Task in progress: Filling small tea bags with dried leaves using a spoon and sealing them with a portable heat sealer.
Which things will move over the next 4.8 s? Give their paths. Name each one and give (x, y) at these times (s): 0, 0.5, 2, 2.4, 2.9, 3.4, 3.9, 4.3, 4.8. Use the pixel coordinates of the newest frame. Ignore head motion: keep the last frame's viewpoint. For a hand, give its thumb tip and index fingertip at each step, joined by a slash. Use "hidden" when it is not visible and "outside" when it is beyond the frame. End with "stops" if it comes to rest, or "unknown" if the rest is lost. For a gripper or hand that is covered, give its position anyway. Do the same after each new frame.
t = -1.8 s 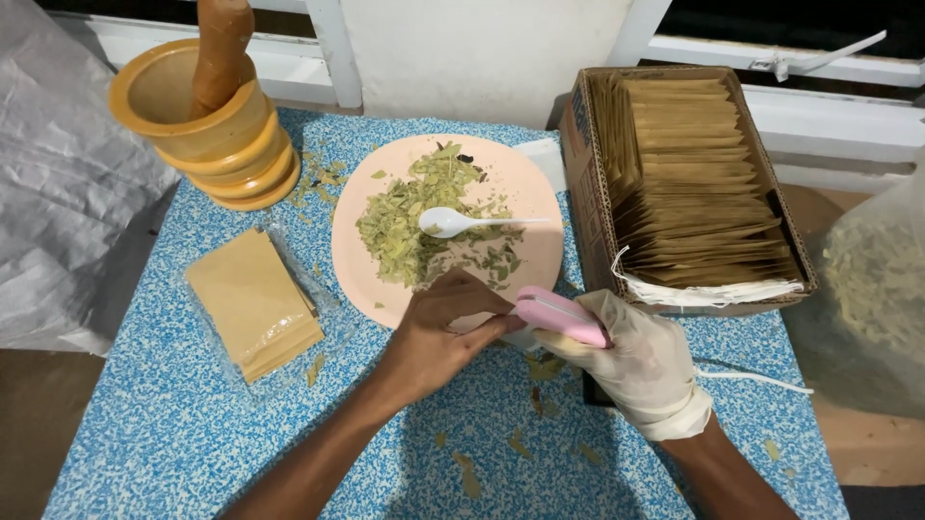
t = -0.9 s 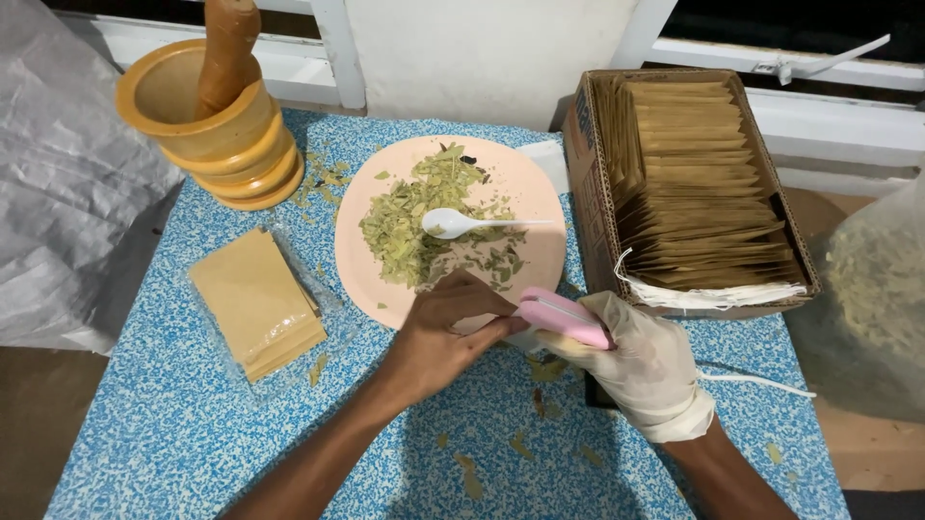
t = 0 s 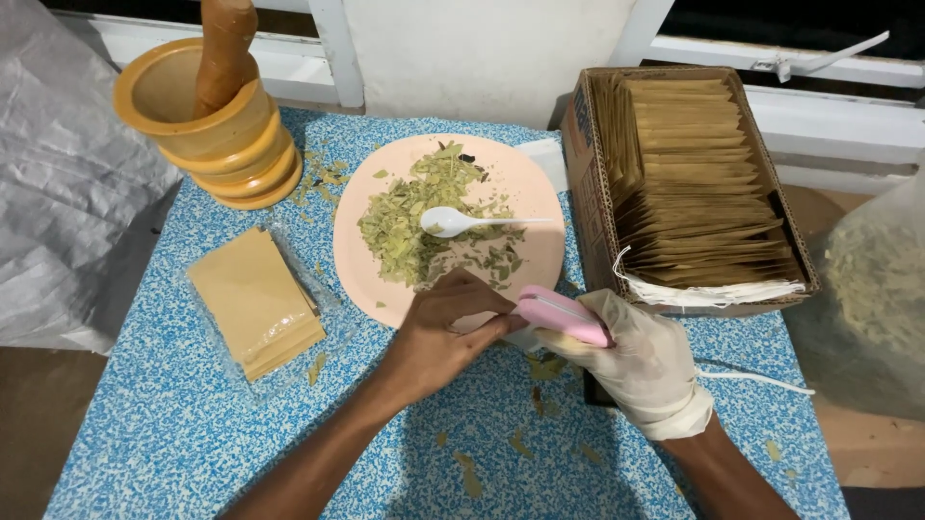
pink heat sealer: (593, 326) (591, 327) (731, 399) (721, 393) (735, 405) stops
small white tea bag: (502, 326) (500, 326) (520, 303) (520, 303) (514, 292) (496, 262) (517, 275) (503, 293) (497, 293)
left hand: (516, 319)/(513, 310) (514, 323)/(509, 312) (504, 312)/(504, 298) (505, 307)/(501, 299) (497, 298)/(493, 286) (477, 270)/(477, 267) (512, 297)/(466, 226) (503, 299)/(504, 291) (494, 292)/(500, 294)
right hand: (549, 333)/(583, 316) (546, 332)/(580, 315) (691, 412)/(735, 340) (673, 401)/(719, 336) (650, 387)/(722, 305) (488, 286)/(495, 254) (516, 287)/(520, 270) (494, 299)/(495, 285) (491, 302)/(489, 282)

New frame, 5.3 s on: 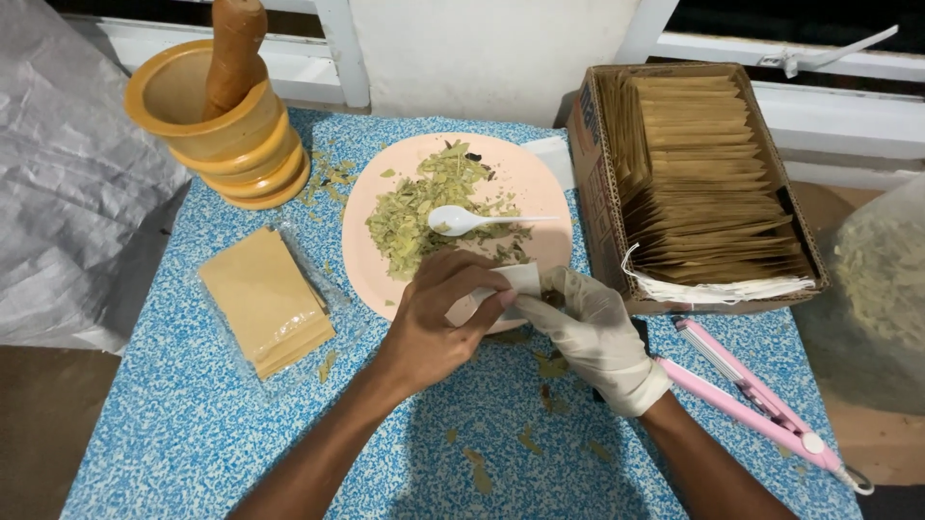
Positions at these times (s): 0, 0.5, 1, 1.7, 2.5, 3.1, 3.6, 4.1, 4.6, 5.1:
small white tea bag: (504, 287) (498, 280) (449, 234) (416, 226) (399, 226) (397, 225) (393, 224) (395, 230) (396, 231) (404, 237)
left hand: (503, 291)/(509, 289) (496, 285)/(499, 280) (459, 249)/(453, 249) (408, 236)/(412, 231) (400, 231)/(405, 232) (398, 229)/(401, 231) (391, 228)/(396, 231) (396, 235)/(396, 233) (401, 239)/(400, 235) (403, 243)/(403, 239)
right hand: (508, 299)/(506, 282) (492, 303)/(505, 288) (462, 337)/(460, 326) (342, 351)/(326, 339) (351, 324)/(342, 312) (354, 309)/(348, 298) (360, 308)/(354, 296) (378, 313)/(366, 303) (355, 347)/(343, 351) (413, 357)/(413, 351)

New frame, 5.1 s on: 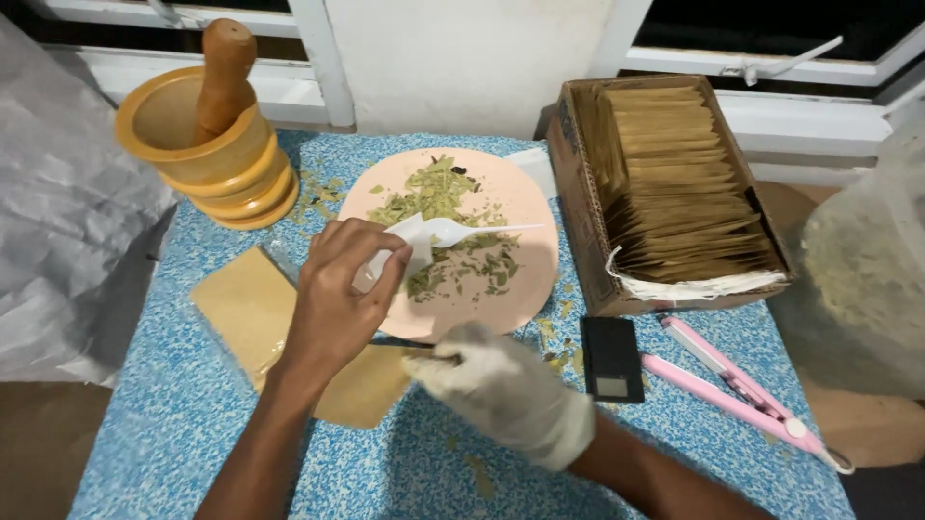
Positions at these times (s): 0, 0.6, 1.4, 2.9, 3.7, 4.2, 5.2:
small white tea bag: (405, 247) (426, 264) (482, 304) (478, 304) (477, 309) stops
brown paper pouch: (367, 384) (482, 369) (503, 373) (495, 355) stops
left hand: (405, 252)/(404, 249) (428, 267)/(430, 267) (491, 316)/(487, 318) (486, 314)/(484, 319) (481, 321)/(481, 323) (484, 322)/(483, 323) (492, 325)/(488, 323)
right hand: (417, 363)/(417, 357) (524, 307)/(514, 315) (518, 320)/(508, 316) (514, 320)/(512, 306) (524, 315)/(515, 310) (520, 307)/(514, 302) (509, 312)/(514, 317)

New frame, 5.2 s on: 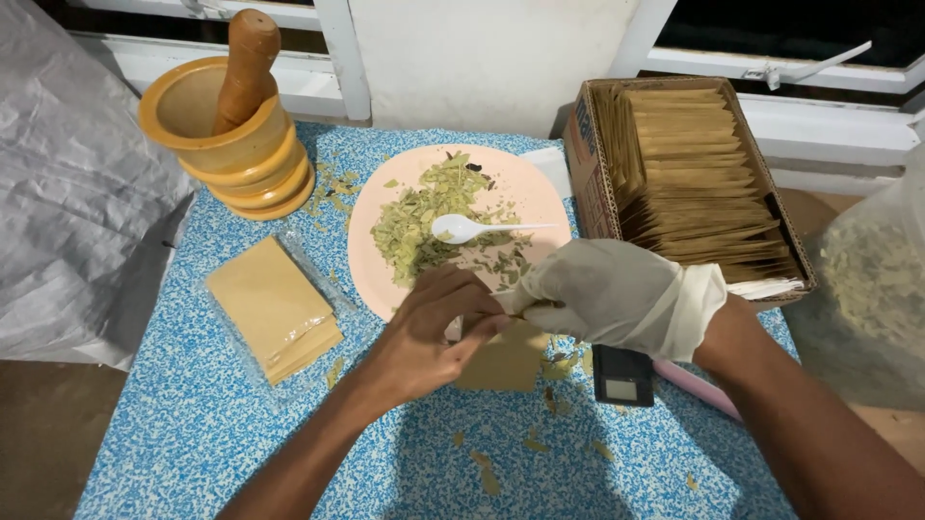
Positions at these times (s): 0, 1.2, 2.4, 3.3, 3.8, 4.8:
small white tea bag: (487, 309) (484, 299) (467, 289) (468, 285) (420, 259) (435, 244)
brown paper pouch: (503, 354) (515, 355) (497, 267) (499, 239) (498, 256) (508, 260)
left hand: (502, 322)/(499, 320) (502, 309)/(491, 307) (496, 292)/(473, 293) (478, 291)/(469, 296) (434, 255)/(437, 255) (437, 258)/(445, 261)
right hand: (520, 310)/(525, 315) (528, 319)/(538, 326) (508, 292)/(524, 304) (549, 274)/(545, 251) (564, 271)/(550, 259) (565, 261)/(572, 253)

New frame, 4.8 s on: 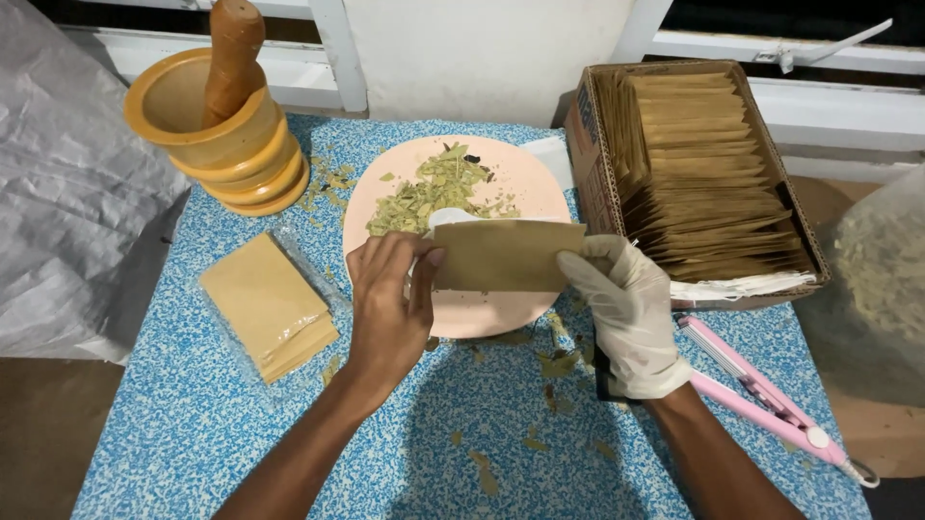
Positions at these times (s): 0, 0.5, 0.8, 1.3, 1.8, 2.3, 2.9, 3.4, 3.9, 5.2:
left hand: (433, 255)/(442, 257) (433, 253)/(441, 252) (430, 249)/(440, 253) (431, 248)/(438, 254) (434, 249)/(436, 252) (422, 242)/(430, 245) (419, 241)/(428, 235) (434, 245)/(433, 245) (442, 253)/(442, 255) (414, 238)/(428, 240)
right hand: (566, 256)/(574, 248) (557, 269)/(542, 261) (561, 274)/(545, 259) (556, 290)/(554, 274) (552, 284)/(541, 270) (530, 282)/(506, 264) (558, 255)/(534, 229) (616, 304)/(546, 230) (598, 255)/(560, 232) (531, 285)/(501, 259)

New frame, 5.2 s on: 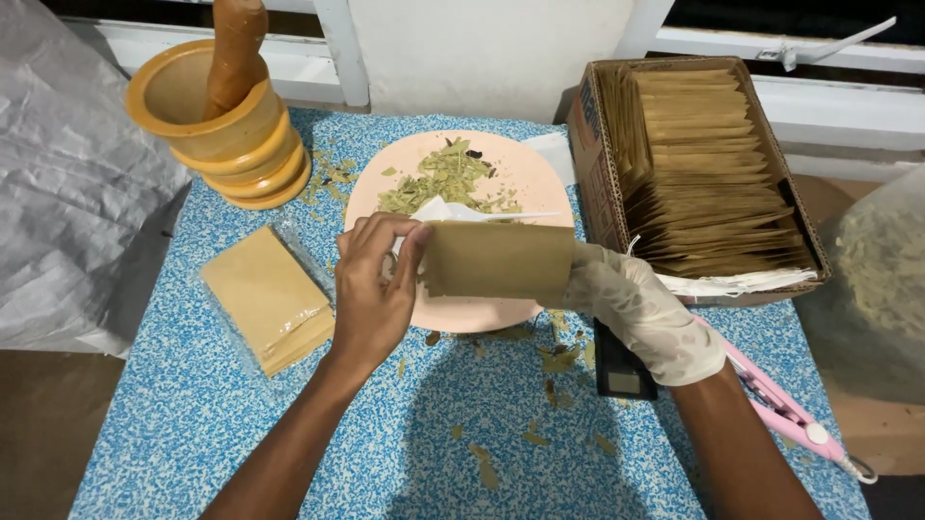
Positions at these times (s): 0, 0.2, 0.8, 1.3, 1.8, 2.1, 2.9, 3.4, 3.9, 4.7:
small white tea bag: (429, 217) (424, 218) (507, 253) (512, 259) (511, 260) (512, 260) (505, 258) (504, 259) (507, 266) (502, 260)
brown paper pouch: (499, 260) (493, 302) (479, 302) (464, 308) (459, 304) (457, 301) (450, 301) (450, 301) (454, 304) (445, 299)
left hand: (417, 232)/(431, 234) (416, 235)/(430, 233) (527, 366)/(507, 263) (522, 382)/(514, 270) (510, 361)/(509, 272) (516, 359)/(512, 272) (524, 347)/(502, 270) stops
right hand: (534, 280)/(503, 253) (525, 303)/(494, 273) (535, 295)/(496, 287) (550, 284)/(463, 302) (588, 331)/(492, 288) (560, 387)/(478, 308) (540, 344)/(499, 308) (531, 347)/(494, 300) (541, 363)/(489, 328) (544, 311)/(534, 290)

